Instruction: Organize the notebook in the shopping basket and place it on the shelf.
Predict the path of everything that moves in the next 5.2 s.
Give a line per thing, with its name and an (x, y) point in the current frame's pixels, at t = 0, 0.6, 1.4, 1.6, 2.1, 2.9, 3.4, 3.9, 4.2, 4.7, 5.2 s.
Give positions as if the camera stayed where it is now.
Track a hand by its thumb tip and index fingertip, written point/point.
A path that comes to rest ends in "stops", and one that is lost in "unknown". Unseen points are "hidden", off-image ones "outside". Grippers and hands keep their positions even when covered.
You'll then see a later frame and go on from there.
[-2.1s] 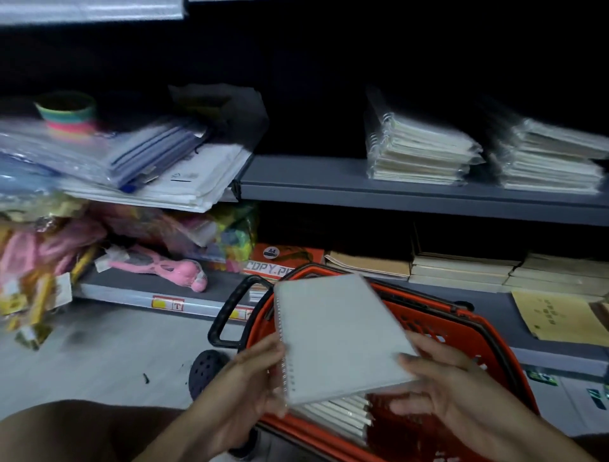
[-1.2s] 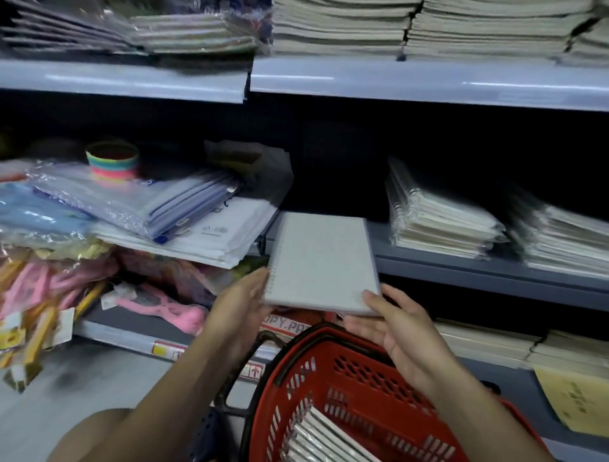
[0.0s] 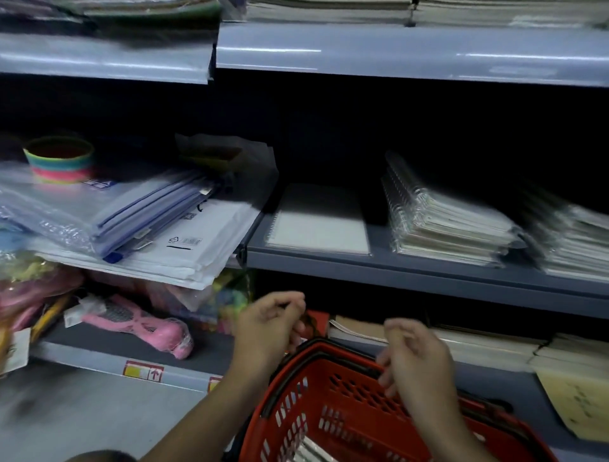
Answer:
white spiral notebook in plastic wrap: hidden outside outside (369, 437) (333, 268) (317, 244) (326, 241) (319, 215) stops
left hand: (299, 302)/(304, 297) (324, 447)/(315, 434) outside outside/(325, 451) (257, 322)/(282, 292) (262, 263)/(262, 250) (277, 277)/(267, 258) (275, 233)/(264, 222) (280, 241)/(273, 228) (331, 441)/(316, 440) (321, 449)/outside
right hand: (388, 324)/(380, 327) outside outside outside (403, 352)/(391, 316) (355, 286)/(372, 260) (371, 283)/(379, 277) (363, 242)/(364, 253) (369, 261)/(369, 275) outside outside

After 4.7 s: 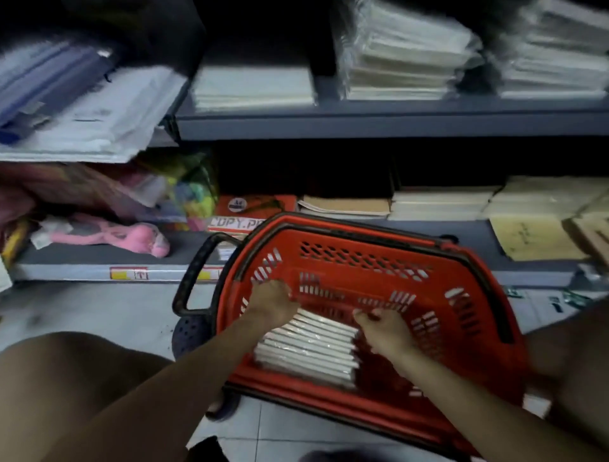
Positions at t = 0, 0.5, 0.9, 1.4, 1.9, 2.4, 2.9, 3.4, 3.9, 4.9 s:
white spiral notebook in plastic wrap: (326, 319) (329, 328) (337, 305) (298, 238) (282, 205) (253, 129) (255, 107) (253, 69) (256, 65) (264, 72)
left hand: (303, 293)/(292, 296) (294, 299)/(289, 315) (285, 302)/(284, 300) (216, 265)/(244, 246) (195, 249)/(207, 223) (161, 153)/(189, 133) (197, 151)/(179, 131) (195, 90)/(187, 85) (200, 91)/(189, 82) (302, 304)/(288, 320)
right hand: (351, 310)/(360, 332) (355, 321)/(353, 335) (382, 315)/(368, 311) (370, 287)/(370, 272) (356, 276)/(358, 250) (323, 173)/(321, 156) (308, 153)/(325, 134) (299, 94)/(314, 86) (309, 84)/(321, 68) (341, 329)/(343, 336)

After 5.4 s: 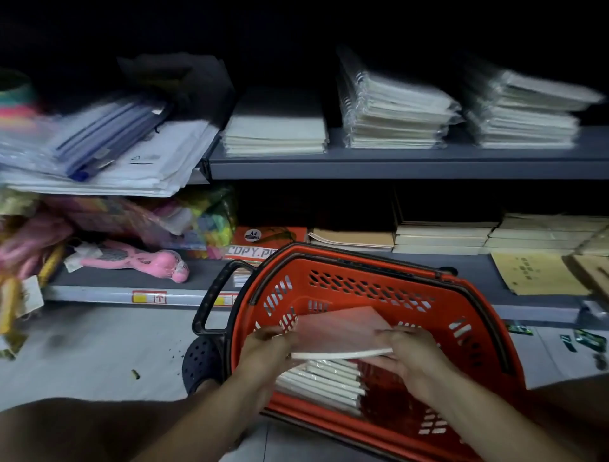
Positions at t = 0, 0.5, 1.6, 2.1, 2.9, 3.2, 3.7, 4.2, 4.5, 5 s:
white spiral notebook in plastic wrap: (340, 335) (328, 273) (280, 157) (276, 136) (272, 107) stops
white spiral notebook in plastic wrap: hidden hidden hidden hidden hidden hidden (327, 354) (336, 348) (344, 307) (332, 262)
left hand: (300, 343)/(295, 339) (273, 297)/(280, 268) (221, 161)/(228, 152) (226, 161)/(208, 149) (227, 143)/(215, 127) (290, 237)/(295, 234) (303, 330)/(291, 333) (306, 319)/(302, 317) (308, 302)/(311, 306) (270, 283)/(290, 256)
right hand: (372, 341)/(369, 336) (376, 301)/(377, 261) (316, 167)/(314, 156) (312, 165)/(325, 158) (316, 135)/(321, 128) (348, 280)/(348, 291) (340, 350)/(343, 357) (359, 362)/(357, 355) (384, 334)/(382, 322) (384, 311)/(383, 284)

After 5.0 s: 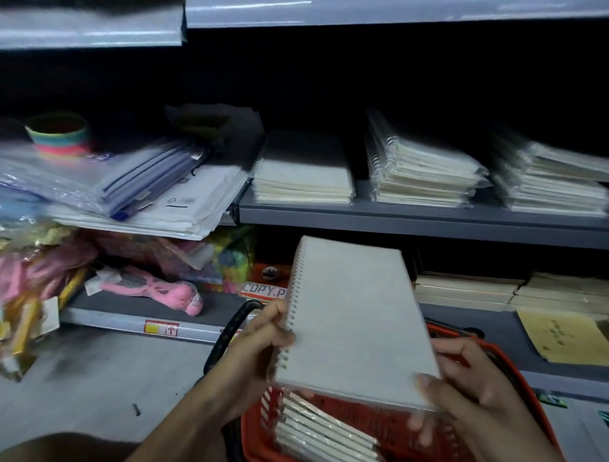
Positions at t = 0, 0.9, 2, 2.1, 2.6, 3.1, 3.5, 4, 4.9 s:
white spiral notebook in plastic wrap: (355, 321) (307, 207) (307, 156) stops
white spiral notebook in plastic wrap: hidden hidden hidden hidden (327, 395) (345, 425) (348, 429) (368, 389) (315, 245)
left hand: (295, 346)/(314, 313) (260, 216)/(278, 211) (264, 163)/(253, 161) (262, 165)/(252, 160) (293, 246)/(288, 248) (321, 392)/(298, 392) (320, 399)/(310, 407) (323, 403)/(333, 392) (265, 286)/(275, 256)
right hand: (414, 388)/(411, 356) (361, 232)/(361, 215) (346, 173)/(348, 172) (346, 173)/(350, 170) (370, 289)/(367, 292) (371, 415)/(373, 442) (374, 431)/(371, 447) (424, 418)/(419, 417) (384, 294)/(375, 265)

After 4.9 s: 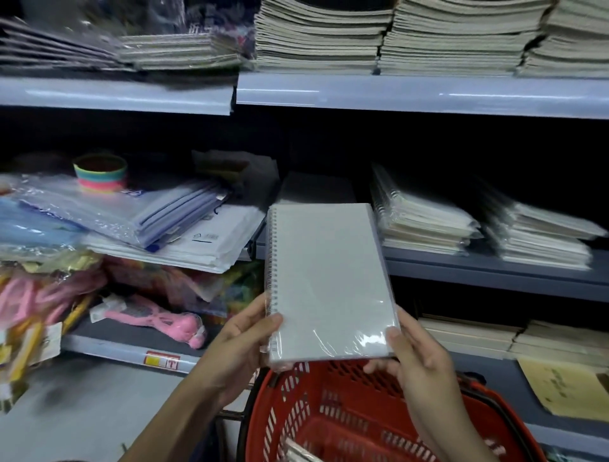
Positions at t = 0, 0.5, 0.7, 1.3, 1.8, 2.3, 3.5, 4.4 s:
white spiral notebook in plastic wrap: (328, 281) (313, 232) (311, 224) (316, 200) (314, 193) stops
white spiral notebook in plastic wrap: hidden hidden hidden hidden hidden (335, 455) (372, 443) (335, 284)
left hand: (284, 316)/(292, 289) (273, 240)/(282, 232) (265, 244)/(258, 224) (283, 207)/(271, 198) (278, 209)/(269, 197) (329, 366)/(330, 378) (335, 440)/(340, 434) (277, 321)/(275, 280)
right hand: (390, 328)/(381, 302) (361, 256)/(355, 246) (352, 259)/(367, 245) (357, 225)/(356, 221) (360, 228)/(360, 224) (369, 420)/(370, 434) outside (378, 354)/(396, 307)

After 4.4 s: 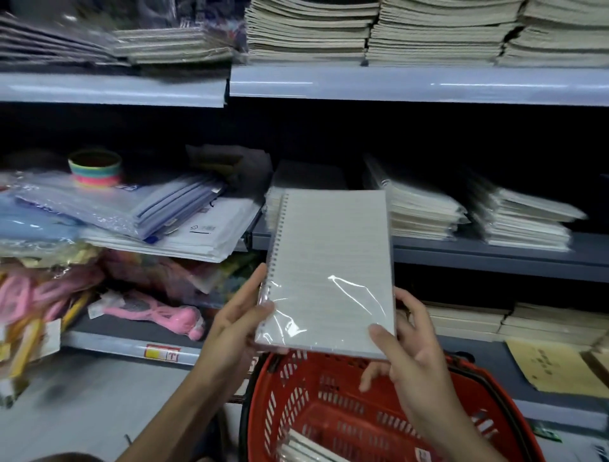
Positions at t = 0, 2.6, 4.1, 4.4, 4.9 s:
white spiral notebook in plastic wrap: (329, 270) (306, 185) (306, 185) hidden hidden
white spiral notebook in plastic wrap: (319, 447) outside (351, 294) (332, 251) (313, 210)
left hand: (274, 305)/(272, 266) (308, 422)/(300, 425) (300, 359)/(314, 311) (277, 303)/(280, 259) (260, 243)/(260, 221)
right hand: (370, 331)/(386, 288) (356, 451)/(360, 456) (394, 357)/(411, 314) (379, 308)/(386, 272) (357, 246)/(362, 226)

